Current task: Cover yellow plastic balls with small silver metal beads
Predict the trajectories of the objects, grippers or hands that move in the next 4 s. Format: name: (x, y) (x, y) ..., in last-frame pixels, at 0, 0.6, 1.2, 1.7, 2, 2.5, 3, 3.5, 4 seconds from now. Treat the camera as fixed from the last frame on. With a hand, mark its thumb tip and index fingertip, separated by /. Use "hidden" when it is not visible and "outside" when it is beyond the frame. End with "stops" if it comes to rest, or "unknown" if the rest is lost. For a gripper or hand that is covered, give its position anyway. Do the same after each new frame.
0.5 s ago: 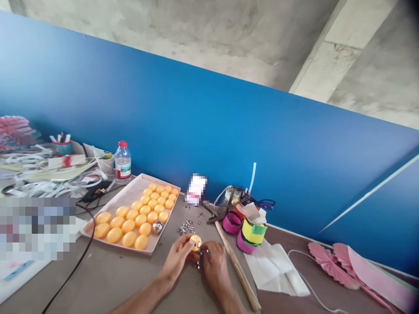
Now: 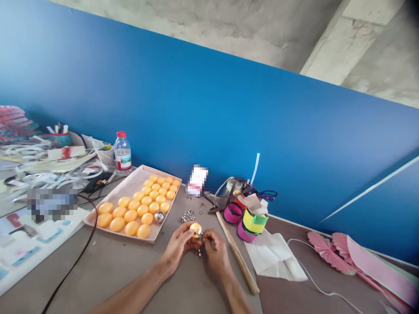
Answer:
right hand: (206, 239)/(202, 242) (207, 237)/(204, 237) (206, 237)/(205, 237) (203, 240)/(203, 242) (204, 239)/(204, 241) (205, 237)/(207, 239) (208, 243)/(202, 242) (205, 244)/(200, 242) (201, 247)/(198, 243)

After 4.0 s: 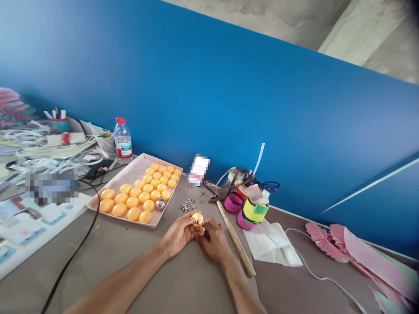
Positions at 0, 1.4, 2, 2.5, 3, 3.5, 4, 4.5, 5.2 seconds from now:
yellow plastic ball with silver studs: (197, 219) (198, 218) (199, 220) (199, 222) (195, 215) (188, 211) (184, 210) stops
small hammer with wooden handle: (232, 232) (232, 232) (232, 232) (232, 232) (232, 231) (234, 233) (222, 230) (218, 232) (217, 235)
left hand: (196, 219)/(200, 213) (198, 220)/(200, 210) (200, 221)/(203, 221) (201, 223)/(203, 220) (194, 214)/(197, 216) (185, 205)/(190, 213) (180, 202)/(189, 207) stops
right hand: (201, 233)/(198, 229) (208, 223)/(209, 224) (204, 225)/(205, 227) (203, 225)/(204, 226) (223, 220)/(224, 215) (229, 223)/(227, 216) (220, 228)/(216, 216) (211, 228)/(207, 225) (210, 229)/(206, 229)

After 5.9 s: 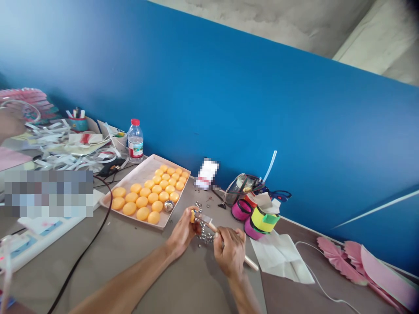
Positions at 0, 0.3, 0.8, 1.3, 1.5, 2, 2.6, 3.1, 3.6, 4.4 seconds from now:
small hammer with wooden handle: (227, 241) (234, 238) (232, 240) (231, 239) (232, 239) (230, 242) (234, 242) (232, 241) (232, 239) (245, 241)
left hand: (190, 209)/(198, 209) (193, 210)/(199, 211) (192, 210)/(199, 212) (192, 209)/(200, 212) (192, 208)/(200, 212) (189, 207)/(200, 211) (192, 206)/(200, 211) (189, 204)/(197, 209) (194, 207)/(197, 204) (199, 214)/(199, 209)
right hand: (220, 232)/(216, 233) (225, 229)/(224, 227) (223, 233)/(219, 231) (221, 233)/(217, 233) (221, 232)/(217, 232) (217, 232)/(214, 234) (222, 231)/(218, 232) (220, 230)/(217, 231) (220, 229)/(216, 230) (231, 224)/(230, 224)

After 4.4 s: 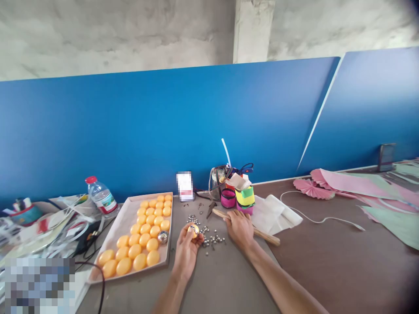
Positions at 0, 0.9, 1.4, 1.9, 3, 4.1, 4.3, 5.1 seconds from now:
left hand: (193, 229)/(192, 224) (195, 230)/(196, 225) (193, 228)/(193, 219) (201, 232)/(202, 224) unknown
right hand: (227, 218)/(228, 218) (218, 227)/(215, 230) (212, 224)/(213, 227) (207, 232)/(207, 234) (206, 236)/(207, 238) (214, 232)/(212, 236) (212, 229)/(213, 232) (208, 233)/(208, 234)

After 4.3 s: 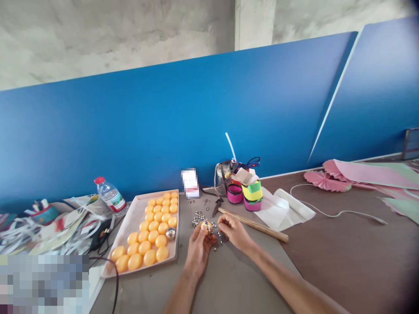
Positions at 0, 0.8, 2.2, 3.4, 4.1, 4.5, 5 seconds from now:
right hand: (220, 225)/(220, 228) (215, 229)/(215, 230) (214, 230)/(217, 233) (216, 224)/(217, 228) (221, 232)/(219, 237) (221, 229)/(218, 234) (219, 229)/(218, 230)

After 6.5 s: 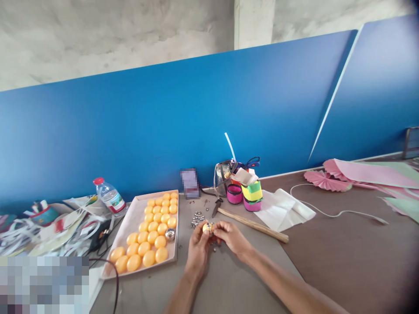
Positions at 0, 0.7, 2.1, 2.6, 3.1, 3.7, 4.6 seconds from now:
yellow plastic ball with silver studs: (208, 229) (209, 232) (196, 227) (195, 227) (197, 228) (200, 228) (201, 229)
small hammer with wooden handle: (249, 223) (249, 223) (233, 228) (232, 225) (240, 220) (250, 224) (250, 222)
left hand: (208, 230)/(210, 222) (211, 233)/(209, 223) (191, 221)/(198, 226) (190, 222)/(196, 228) (193, 223)/(199, 221) (197, 224)/(201, 220) (198, 224)/(203, 222)
right hand: (214, 231)/(214, 235) (213, 232)/(216, 234) (224, 227)/(217, 224) (225, 227)/(218, 223) (229, 214)/(226, 211) (225, 224)/(223, 219) (219, 239)/(219, 243)

